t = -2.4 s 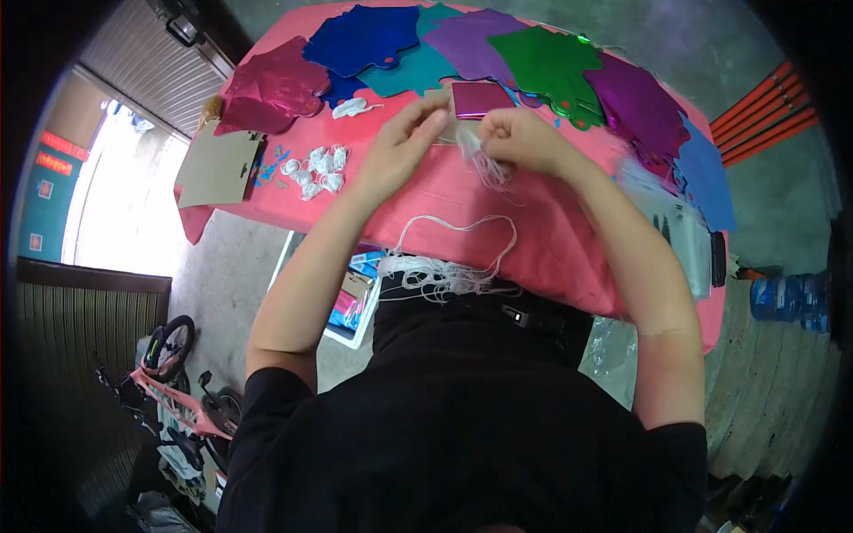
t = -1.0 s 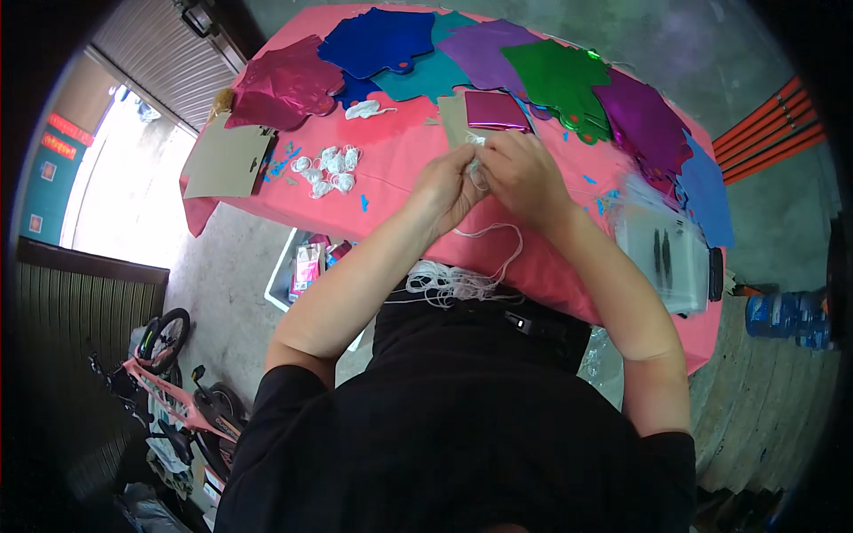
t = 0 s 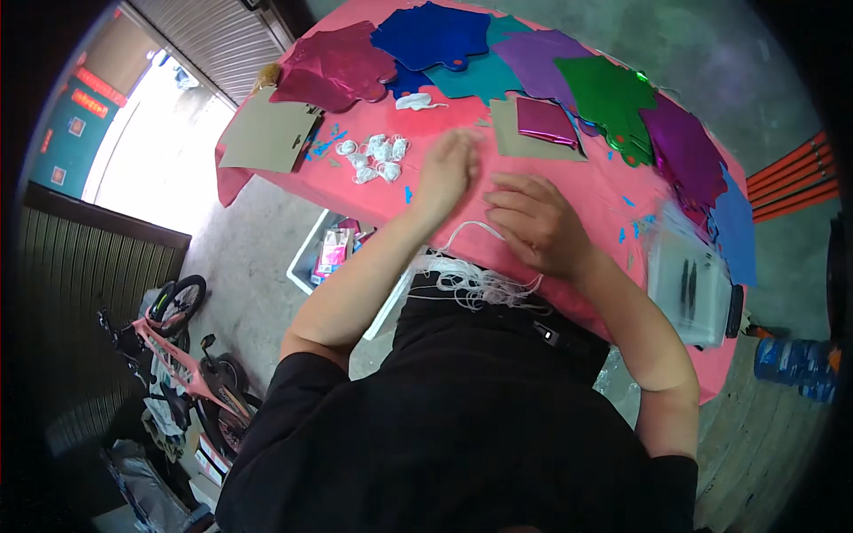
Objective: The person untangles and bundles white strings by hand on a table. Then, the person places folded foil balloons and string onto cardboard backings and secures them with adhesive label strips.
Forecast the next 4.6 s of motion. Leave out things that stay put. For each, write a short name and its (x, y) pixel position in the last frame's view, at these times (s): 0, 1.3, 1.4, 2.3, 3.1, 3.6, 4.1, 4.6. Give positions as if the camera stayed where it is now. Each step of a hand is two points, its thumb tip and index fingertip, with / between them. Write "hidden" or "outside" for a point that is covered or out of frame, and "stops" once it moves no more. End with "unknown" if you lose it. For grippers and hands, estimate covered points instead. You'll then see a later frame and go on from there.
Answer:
tangled bunch of white strings: (473, 281) (480, 279) (478, 279) (479, 279) (477, 280) (485, 283) (487, 284) (493, 289)
white string: hidden hidden hidden hidden hidden (573, 73) (627, 35) (619, 72)
left hand: (469, 145)/(485, 148) (425, 152)/(416, 144) (436, 145)/(428, 132) (508, 154)/(509, 153) (508, 159)/(508, 157) (564, 72)/(568, 79) (530, 152)/(534, 137) (542, 173)/(546, 156)
right hand: (506, 223)/(497, 214) (538, 186)/(541, 193) (539, 178)/(540, 186) (533, 188)/(535, 193) (526, 152)/(526, 156) (580, 58)/(580, 66) unknown

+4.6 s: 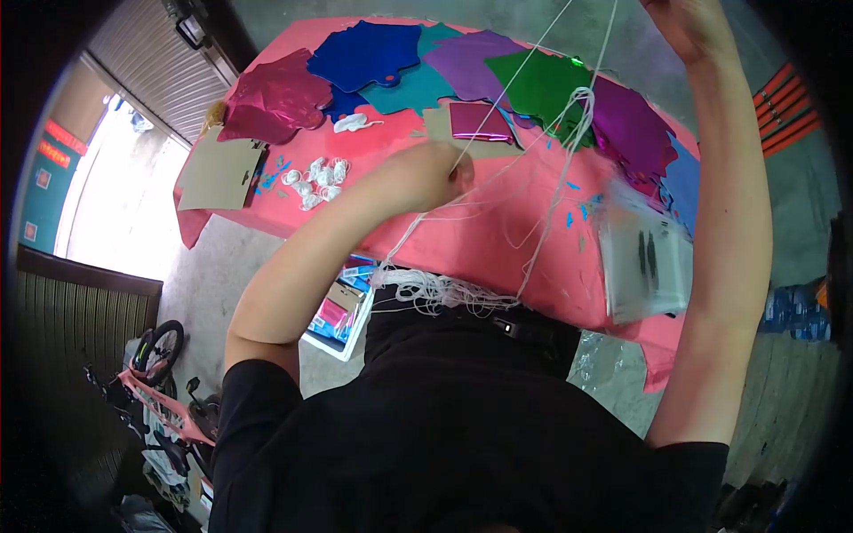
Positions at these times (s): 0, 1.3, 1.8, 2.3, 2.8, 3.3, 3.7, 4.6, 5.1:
white string: (526, 60) (609, 131) (520, 78) (400, 39) (512, 97) (482, 41) (358, 31) (505, 88) (432, 183)
left hand: (473, 173)/(475, 156) (530, 87)/(536, 66) unknown

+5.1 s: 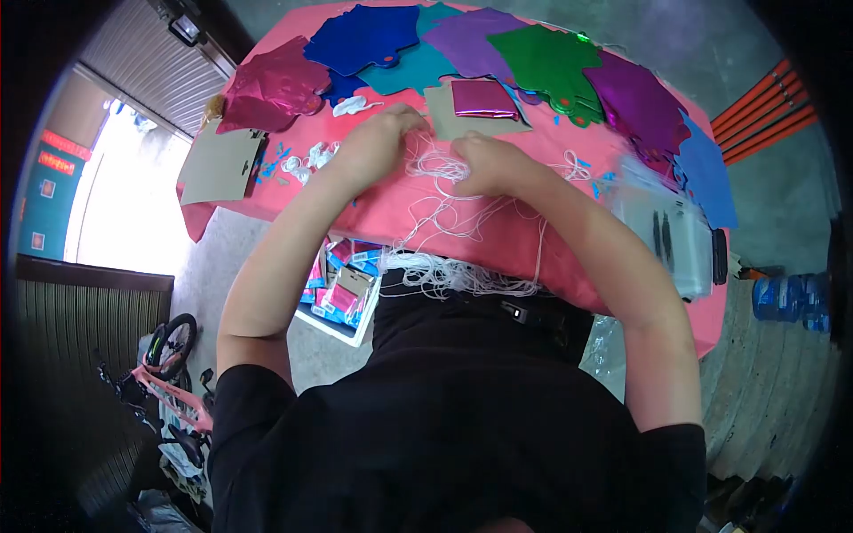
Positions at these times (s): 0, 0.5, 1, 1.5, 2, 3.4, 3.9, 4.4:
white string: (435, 163) (466, 126) (467, 150) (465, 152) (478, 138) hidden hidden hidden
left hand: (409, 141)/(428, 124) (449, 112)/(469, 117) (464, 144)/(477, 132) (467, 134)/(489, 120) (472, 133)/(492, 125) (343, 159)/(342, 150) (426, 183)/(422, 164) (417, 191)/(403, 189)
right hand: (459, 176)/(461, 157) (475, 117)/(479, 123) (477, 137)/(477, 135) (477, 146)/(477, 135) (489, 135)/(486, 122) (524, 165)/(519, 152) (527, 187)/(533, 182) (550, 161)/(551, 160)

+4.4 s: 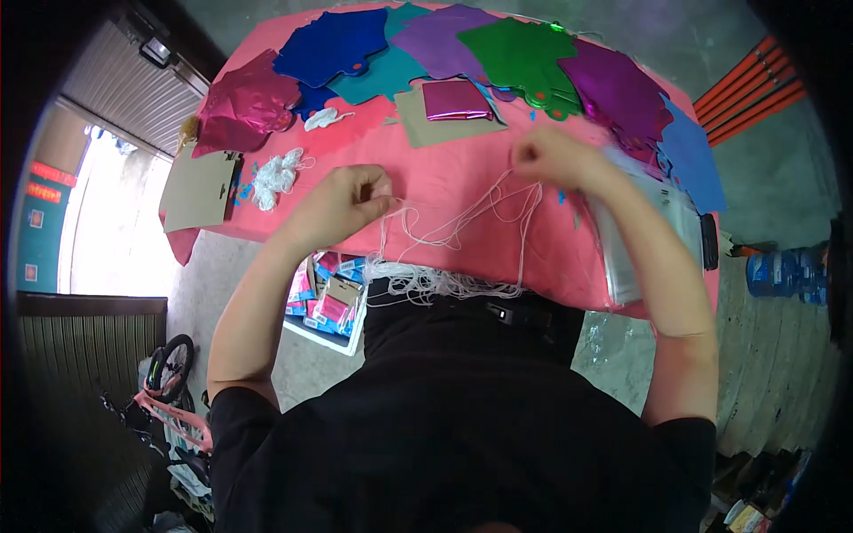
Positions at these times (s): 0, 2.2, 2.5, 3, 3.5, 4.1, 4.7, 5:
white string: (477, 203) (602, 112) (412, 63) hidden hidden (422, 61) (392, 36) (337, 39)
left hand: (391, 205)/(376, 204) (689, 15)/(700, 54) outside unknown

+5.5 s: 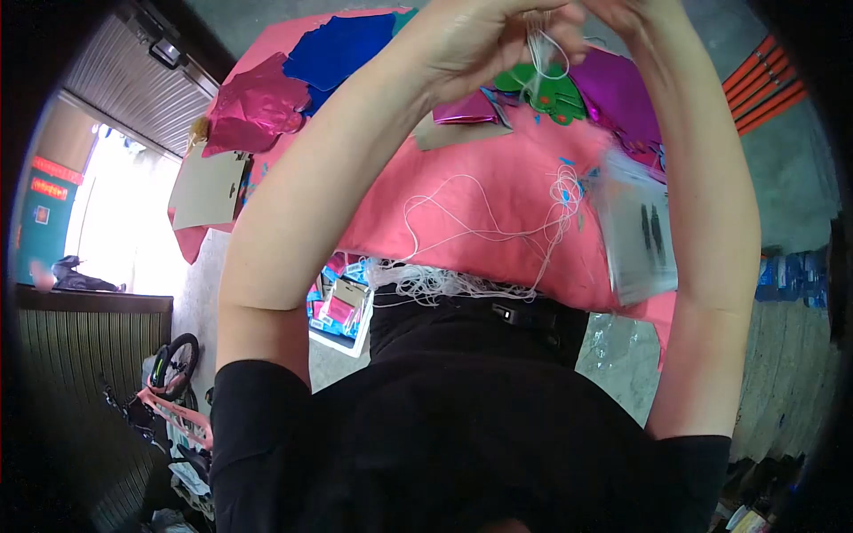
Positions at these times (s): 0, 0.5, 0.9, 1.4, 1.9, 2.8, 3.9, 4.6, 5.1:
white string: (542, 51) (459, 50) (458, 73) (462, 150) (462, 159) (467, 153) (477, 145) (477, 147) hidden
left hand: outside (387, 27)/(382, 51) (456, 30)/(471, 53) (416, 138)/(416, 137) (449, 141)/(451, 128) (467, 132)/(480, 123) (477, 142)/(491, 138) (473, 139)/(489, 134) (400, 135)/(417, 136)
right hand: outside (587, 61)/(581, 54) (443, 104)/(432, 75) (510, 155)/(511, 148) (483, 170)/(492, 158) (496, 119)/(493, 115) (486, 148)/(487, 143) (486, 153)/(483, 143) (477, 184)/(466, 174)

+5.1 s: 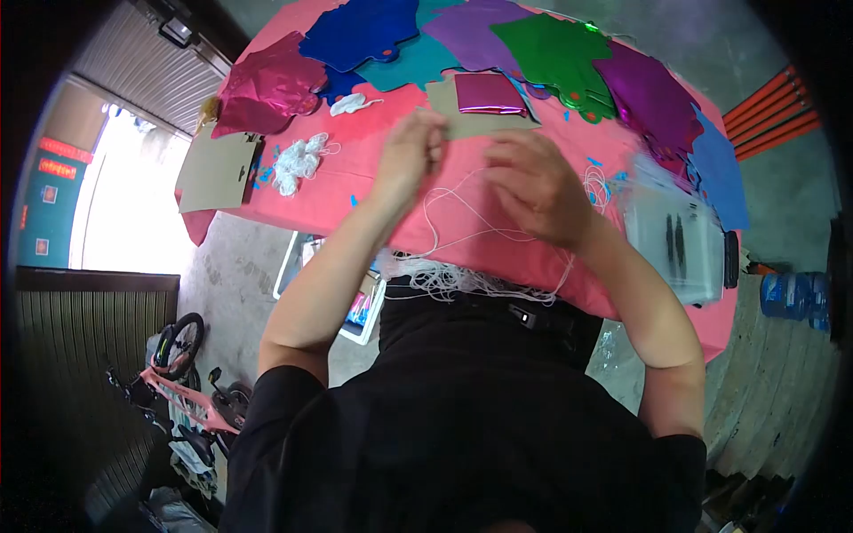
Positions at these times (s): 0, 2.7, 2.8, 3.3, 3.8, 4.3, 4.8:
white string: hidden (479, 50) (451, 55) (447, 61) (442, 67) (438, 73) (402, 19)
left hand: (424, 122)/(442, 125) outside outside unknown
right hand: (506, 182)/(495, 171) (516, 159)/(510, 171) (540, 225)/(539, 228) unknown

